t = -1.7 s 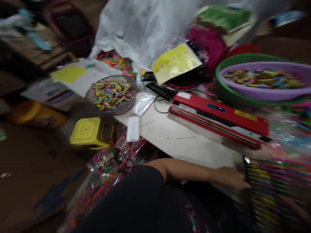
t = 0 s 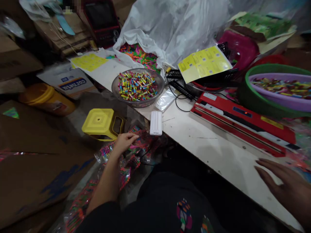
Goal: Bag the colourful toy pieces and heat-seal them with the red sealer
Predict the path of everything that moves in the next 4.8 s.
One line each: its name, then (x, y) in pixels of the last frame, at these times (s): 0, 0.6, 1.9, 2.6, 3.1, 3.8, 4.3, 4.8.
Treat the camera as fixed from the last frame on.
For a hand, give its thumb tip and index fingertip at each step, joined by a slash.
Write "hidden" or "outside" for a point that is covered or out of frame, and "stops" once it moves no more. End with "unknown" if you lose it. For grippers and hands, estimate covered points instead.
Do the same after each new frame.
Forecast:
clear bag of colourful toy pieces: (136, 144) (226, 158) (290, 169) (281, 165) (282, 164) (287, 185) (221, 162) (217, 156)
left hand: (138, 135)/(137, 138) outside/(283, 108) (281, 172)/(294, 172) (267, 168)/(273, 170) (258, 135)/(268, 140) (243, 129)/(238, 132) (211, 121)/(212, 123) (209, 115)/(207, 119)
right hand: (256, 170)/(253, 162) (234, 117)/(218, 109) outside outside/(299, 173) outside outside (259, 139)/(256, 144) (254, 136)/(250, 142)

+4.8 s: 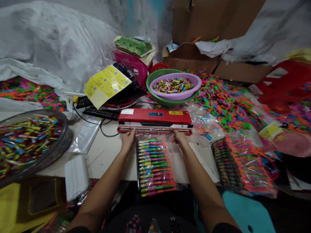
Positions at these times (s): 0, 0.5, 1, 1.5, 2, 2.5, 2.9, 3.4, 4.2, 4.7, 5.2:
clear bag of colourful toy pieces: (156, 165) (162, 162) (162, 156) (162, 156) (162, 156) (162, 156) (162, 156) (162, 156) (162, 155) stops
left hand: (134, 130)/(135, 134) (140, 129)/(139, 134) (134, 123)/(132, 124) (138, 121)/(137, 121) (138, 116)/(139, 115) (140, 118)/(140, 115) (140, 117)/(139, 114) (138, 114)/(135, 107) (140, 114)/(135, 106) (139, 114)/(135, 106) (135, 110)/(130, 102)
right hand: (173, 129)/(171, 136) (181, 131)/(180, 137) (187, 124)/(186, 125) (178, 117)/(178, 117) (176, 116)/(175, 118) (175, 117)/(179, 116) (177, 115)/(178, 115) (178, 119)/(179, 114) (177, 119)/(179, 110) (177, 119)/(177, 114) (177, 115)/(176, 115)

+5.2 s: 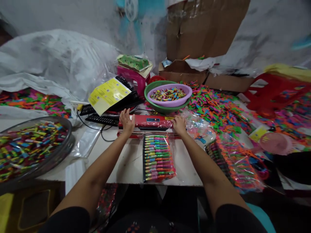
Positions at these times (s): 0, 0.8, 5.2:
left hand: (134, 116)/(129, 109) (152, 158)/(146, 148) outside
right hand: (172, 120)/(172, 121) (184, 117)/(185, 118) (151, 179)/(153, 174)

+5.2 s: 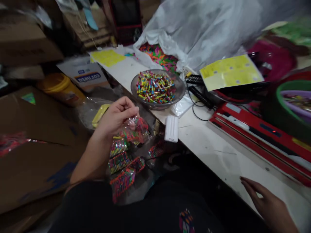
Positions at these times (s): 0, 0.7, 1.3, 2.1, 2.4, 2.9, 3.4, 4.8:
clear bag of colourful toy pieces: (136, 131) (252, 179) (234, 172) (230, 169) (229, 167) (234, 171) (233, 172) (263, 173)
left hand: (140, 109)/(132, 110) (301, 136)/(303, 141) (291, 229)/(301, 221) (287, 228)/(307, 222) (281, 223)/(292, 217) (274, 209)/(304, 215) (282, 223)/(296, 209) outside
right hand: (245, 185)/(241, 181) outside (284, 190)/(282, 177) (286, 188)/(278, 183) (289, 188)/(276, 183) (300, 193)/(285, 181) (290, 188)/(284, 181) outside/(310, 116)

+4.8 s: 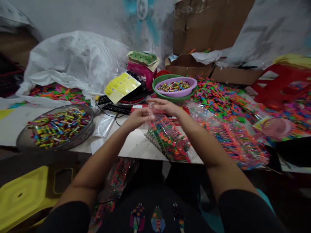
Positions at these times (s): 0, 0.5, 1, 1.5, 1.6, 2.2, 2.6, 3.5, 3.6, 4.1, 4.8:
clear bag of colourful toy pieces: (168, 137) (166, 132) (170, 131) (163, 132) (163, 132) (162, 137) (159, 138) (158, 136) (159, 137) stops
left hand: (157, 118)/(152, 119) (160, 119)/(154, 114) (155, 112)/(154, 106) (138, 133)/(134, 134) (137, 135)/(134, 135) (155, 139)/(155, 134) (114, 139)/(115, 140) (140, 142)/(140, 139) (142, 142)/(141, 138) (148, 138)/(151, 136) (158, 135)/(161, 133)
right hand: (153, 107)/(146, 101) (203, 117)/(205, 116) (210, 108)/(215, 104) unknown

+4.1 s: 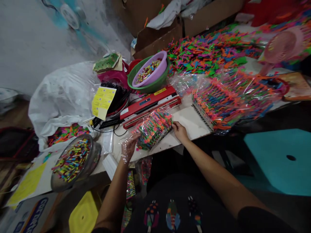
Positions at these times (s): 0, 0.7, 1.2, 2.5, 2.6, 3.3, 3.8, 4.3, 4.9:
left hand: (138, 138)/(142, 134) (147, 129)/(151, 125) (164, 130)/(166, 124) (156, 128)/(155, 127) (157, 129)/(155, 127) (158, 129)/(157, 128) (160, 129)/(156, 129) (160, 128)/(156, 130) (159, 127)/(155, 127)
right hand: (172, 124)/(170, 123) (172, 124)/(170, 123) (173, 123)/(170, 122) (171, 125)/(169, 125) (171, 125)/(169, 125) (166, 136)/(168, 122) (167, 133)/(167, 124) stops

